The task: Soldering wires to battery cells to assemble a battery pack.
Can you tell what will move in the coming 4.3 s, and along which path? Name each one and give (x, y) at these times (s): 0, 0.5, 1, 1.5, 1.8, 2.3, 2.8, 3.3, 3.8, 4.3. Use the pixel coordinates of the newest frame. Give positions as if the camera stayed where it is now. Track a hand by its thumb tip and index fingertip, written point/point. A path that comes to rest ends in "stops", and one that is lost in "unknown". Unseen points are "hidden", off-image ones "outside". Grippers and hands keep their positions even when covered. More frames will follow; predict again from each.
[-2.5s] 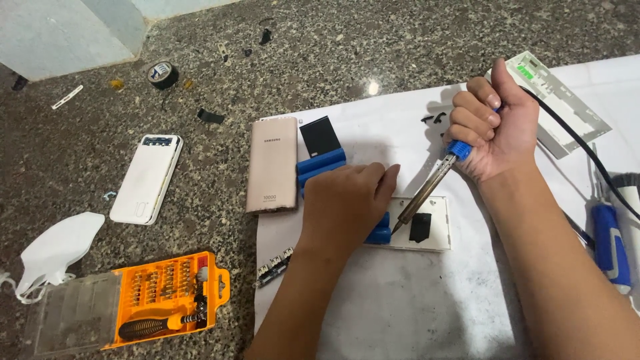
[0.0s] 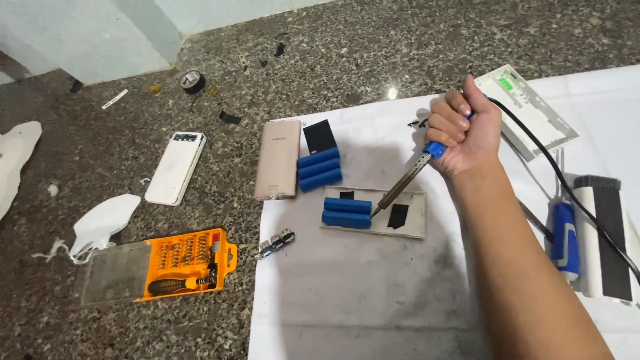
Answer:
left hand: (383, 336)/(365, 355) (369, 229)/(354, 250) (377, 173)/(363, 178) (379, 174)/(370, 176) (372, 172)/(370, 178) (396, 233)/(382, 175) (400, 221)/(383, 170) (401, 221)/(385, 175) (400, 222)/(377, 197) (392, 208)/(379, 194)
right hand: (467, 75)/(468, 112) (466, 76)/(467, 113) (467, 77)/(469, 113) (466, 78)/(467, 115) (466, 79)/(468, 115) (467, 80)/(468, 116) (479, 78)/(477, 115) stops

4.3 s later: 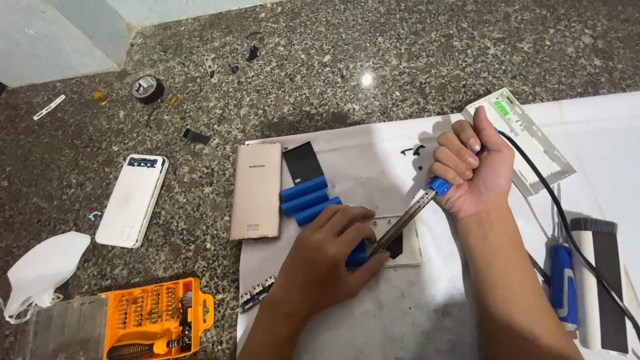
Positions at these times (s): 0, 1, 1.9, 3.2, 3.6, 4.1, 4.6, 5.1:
left hand: (388, 255)/(374, 240) (393, 260)/(374, 239) (383, 250)/(374, 239) (380, 247)/(377, 236) (383, 251)/(376, 234) (396, 264)/(381, 222) stops

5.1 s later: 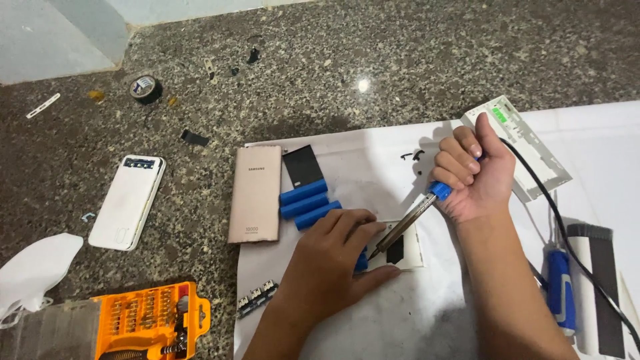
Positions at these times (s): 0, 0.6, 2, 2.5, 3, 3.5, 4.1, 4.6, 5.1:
blue-handled soldering iron: (439, 192) (442, 190) outside (545, 359) (477, 333) (487, 359) outside outside (478, 346)
small circuit board with USB ports: (257, 298) (257, 298) (292, 320) outside outside outside outside outside outside
left hand: (400, 268)/(383, 227) (398, 274)/(385, 222) (288, 284)/(285, 265) (370, 340)/(351, 309) (377, 348)/(364, 332) (386, 357)/(368, 335) outside/(372, 348) outside/(373, 357) outside/(369, 349)
right hand: (481, 116)/(478, 156) (490, 113)/(484, 154) outside outside (583, 325)/(543, 342) (608, 350)/outside (618, 357)/outside (583, 337)/outside (577, 323)/(545, 359)

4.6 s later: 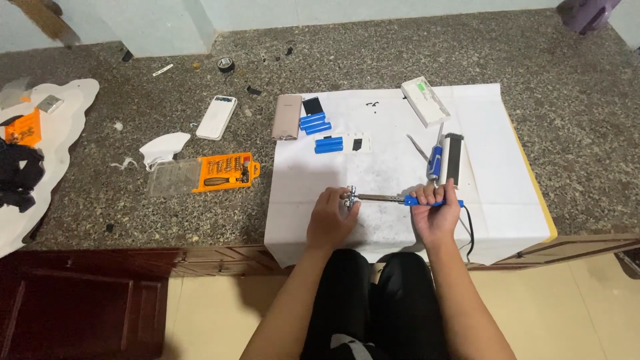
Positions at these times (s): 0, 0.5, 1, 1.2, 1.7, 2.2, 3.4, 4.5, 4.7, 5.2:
right hand: (453, 178)/(440, 202) (455, 179)/(438, 198) (457, 180)/(438, 197) (455, 177)/(438, 196) (450, 177)/(437, 198) (470, 184)/(444, 198) (466, 181)/(444, 195) (463, 179)/(439, 196) (459, 177)/(435, 193) (441, 171)/(429, 189)

